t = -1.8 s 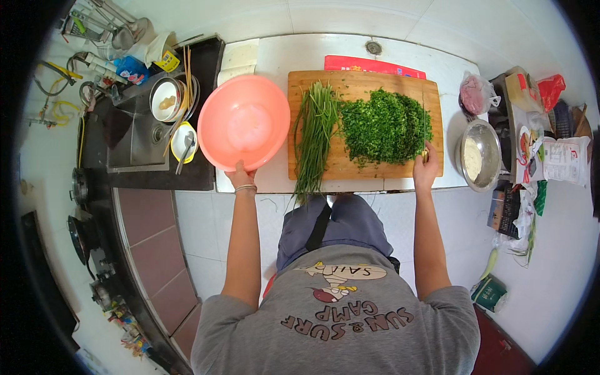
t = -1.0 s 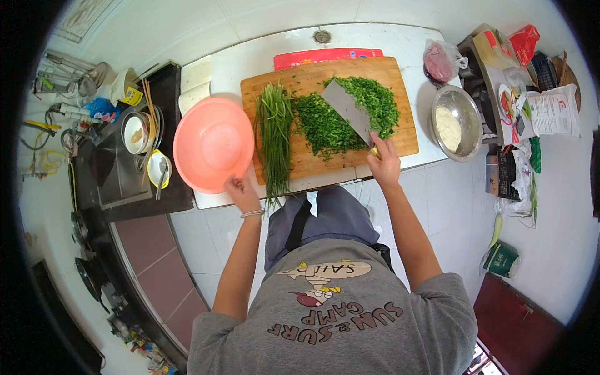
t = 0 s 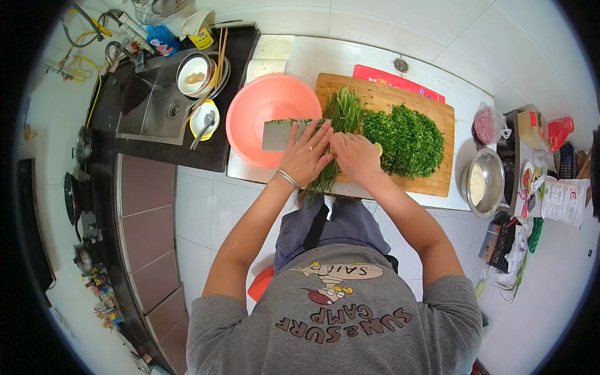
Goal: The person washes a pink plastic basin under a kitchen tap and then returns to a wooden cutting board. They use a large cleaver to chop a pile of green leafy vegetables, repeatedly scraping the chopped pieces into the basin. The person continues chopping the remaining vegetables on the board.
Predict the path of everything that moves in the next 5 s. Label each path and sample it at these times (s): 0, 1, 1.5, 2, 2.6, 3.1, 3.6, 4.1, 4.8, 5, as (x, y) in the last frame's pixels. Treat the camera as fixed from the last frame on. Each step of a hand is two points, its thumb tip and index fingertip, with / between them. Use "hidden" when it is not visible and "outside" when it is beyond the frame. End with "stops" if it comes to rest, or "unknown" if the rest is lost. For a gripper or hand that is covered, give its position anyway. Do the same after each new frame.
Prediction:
cleaver with wooden handle: (300, 136) (354, 130) (436, 200) (420, 185) (423, 175) (430, 171) (413, 153) (315, 130) (295, 126) (291, 128)
chopped green chives: (404, 141) (404, 141) (404, 141) (404, 141) (400, 140) (400, 138) (404, 132) (301, 101) (399, 139) (399, 139)
left hand: (331, 156)/(330, 129) (278, 128)/(274, 118) (410, 172)/(415, 157) (431, 170)/(438, 153) (431, 166)/(435, 158) (435, 163)/(441, 155) (415, 142)/(422, 131) (313, 112)/(310, 100) (293, 120)/(292, 105) (290, 117)/(285, 105)
right hand: (338, 150)/(339, 144) (368, 164)/(366, 163) (429, 216)/(420, 219) (413, 201)/(406, 206) (414, 186)/(408, 190) (418, 186)/(411, 189) (402, 173)/(394, 178) (315, 146)/(311, 156) (295, 140)/(296, 149) (295, 144)/(296, 153)

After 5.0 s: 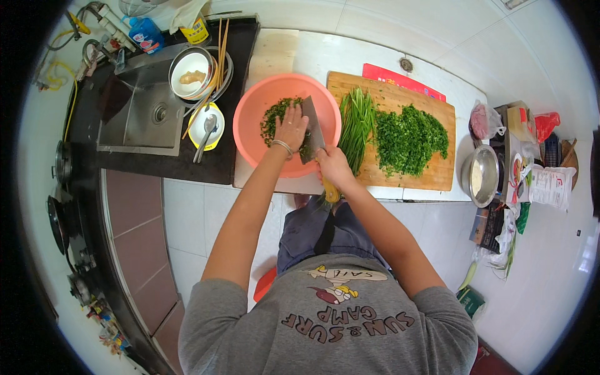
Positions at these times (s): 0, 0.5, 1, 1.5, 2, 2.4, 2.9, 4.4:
cleaver with wooden handle: (313, 132) (315, 137) (319, 137) (420, 165) (417, 192) (404, 179) (407, 175) (369, 154)
chopped green chives: (410, 140) (410, 140) (410, 140) (410, 140) (410, 140) (410, 140) (409, 137) (350, 114)
left hand: (306, 119)/(297, 106) (301, 122)/(292, 110) (294, 137)/(287, 121) (372, 145)/(369, 128) (410, 166)/(413, 148) (418, 165)/(423, 149) (419, 165)/(423, 154) (374, 131)/(374, 113)
right hand: (318, 150)/(319, 160) (323, 154)/(322, 163) (329, 151)/(324, 161) (418, 188)/(409, 192) (412, 209)/(404, 211) (397, 195)/(391, 198) (399, 186)/(392, 190) (365, 172)/(358, 180)

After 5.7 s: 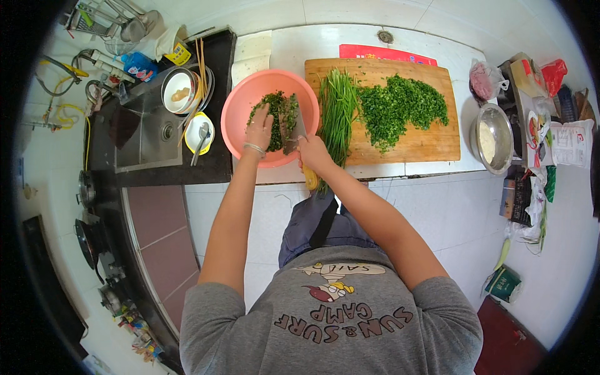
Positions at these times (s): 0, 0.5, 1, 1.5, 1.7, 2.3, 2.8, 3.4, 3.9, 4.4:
cleaver with wooden handle: (293, 127) (289, 141) (291, 132) (304, 141) (304, 146) (297, 146) (270, 153) (310, 132) (415, 156) (405, 157)
left hand: (273, 117)/(270, 106) (279, 122)/(272, 110) (275, 123)/(272, 114) (284, 150)/(285, 146) (280, 150)/(281, 139) (249, 133)/(263, 128) (233, 142)/(258, 131) (260, 137)/(259, 134) (379, 139)/(374, 124) (382, 126)/(369, 109)
right hand: (300, 137)/(300, 149) (300, 141)/(297, 154) (304, 140)/(301, 151) (314, 149)/(312, 159) (315, 156)/(312, 165) (310, 161)/(309, 173) (294, 165)/(298, 176) (326, 157)/(323, 166) (414, 177)/(407, 182) (405, 177)/(400, 184)

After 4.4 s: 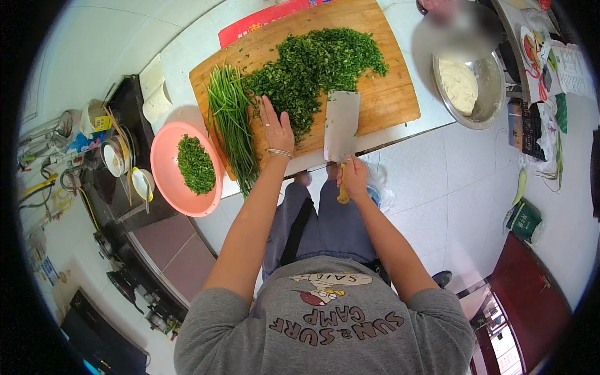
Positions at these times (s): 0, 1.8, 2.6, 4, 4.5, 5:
cleaver with wooden handle: (341, 129) (317, 144) (204, 183) (196, 191) (213, 176) (322, 118)
chopped green chives: (311, 73) (304, 88) (316, 62) stops
left hand: (285, 111)/(265, 96) (311, 115)/(294, 95) (188, 158)/(178, 152) (185, 162)/(186, 150) (175, 167)/(179, 167) (238, 129)/(230, 118)
right hand: (346, 156)/(341, 165) (313, 158)/(307, 168) (209, 188)/(218, 197) (207, 194)/(214, 202) (230, 188)/(236, 197) (333, 152)/(327, 161)

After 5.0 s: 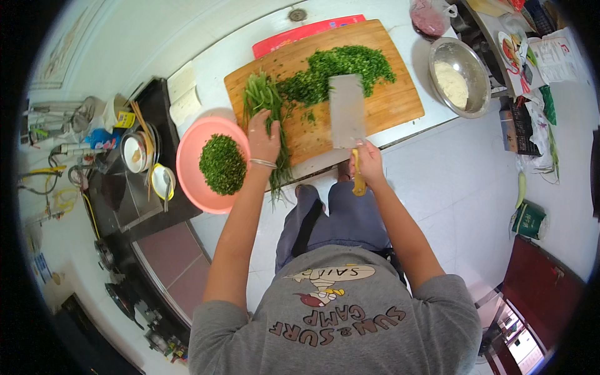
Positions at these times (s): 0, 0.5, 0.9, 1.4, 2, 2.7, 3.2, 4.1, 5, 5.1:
cleaver with wooden handle: (348, 114) (406, 105) (388, 88) (375, 86) (377, 94) (272, 137) (231, 159) (223, 169) (205, 180) (203, 186)
chopped green chives: (336, 72) (336, 72) (336, 72) (344, 74) (353, 75) (255, 106) (327, 77) stops
left hand: (276, 122)/(269, 113) (357, 73)/(352, 61) (370, 59)/(360, 48) (381, 68)/(374, 56) (382, 74)/(377, 63) (264, 110)/(253, 98) (212, 162)/(212, 155) (215, 154)/(208, 142) (185, 169)/(195, 156) (184, 171)/(193, 157)
right hand: (358, 142)/(353, 151) (408, 127)/(402, 133) (394, 110)/(388, 117) (376, 103)/(372, 111) (375, 115)/(369, 122) (280, 161)/(278, 172) (241, 174)/(248, 180) (238, 178)/(245, 190) (231, 188)/(238, 197) (230, 192)/(237, 200)

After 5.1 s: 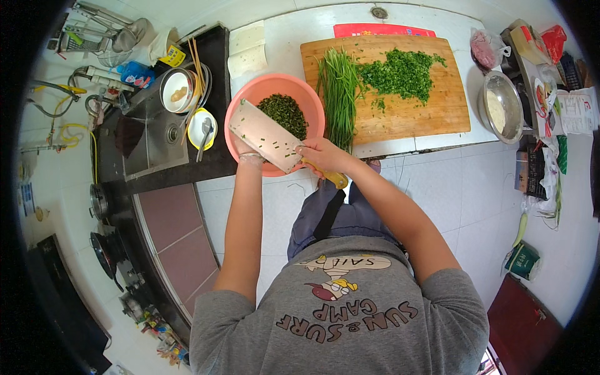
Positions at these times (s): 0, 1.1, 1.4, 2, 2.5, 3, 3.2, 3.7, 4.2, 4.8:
cleaver with wooden handle: (267, 137) (309, 103) (417, 100) (423, 105) (421, 102) (432, 106) (431, 105) (329, 110) (293, 116) (296, 130)
chopped green chives: (399, 75) (399, 75) (399, 75) (399, 75) (403, 73) (418, 77) (415, 76) (303, 84) (394, 74) (394, 74)
left hand: (234, 122)/(247, 111) (257, 121)/(259, 120) (354, 92)/(352, 87) (422, 84)/(415, 64) (429, 92)/(424, 80) (439, 96)/(435, 83) (437, 95)/(434, 81) (327, 94)/(316, 83) (271, 124)/(269, 115) (285, 113)/(276, 96)
right hand: (297, 151)/(301, 162) (331, 129)/(331, 140) (419, 126)/(413, 132) (424, 126)/(419, 132) (417, 116)/(413, 123) (426, 121)/(420, 126) (424, 122)/(418, 128) (330, 136)/(328, 147) (304, 137)/(309, 147) (301, 139)/(305, 149)

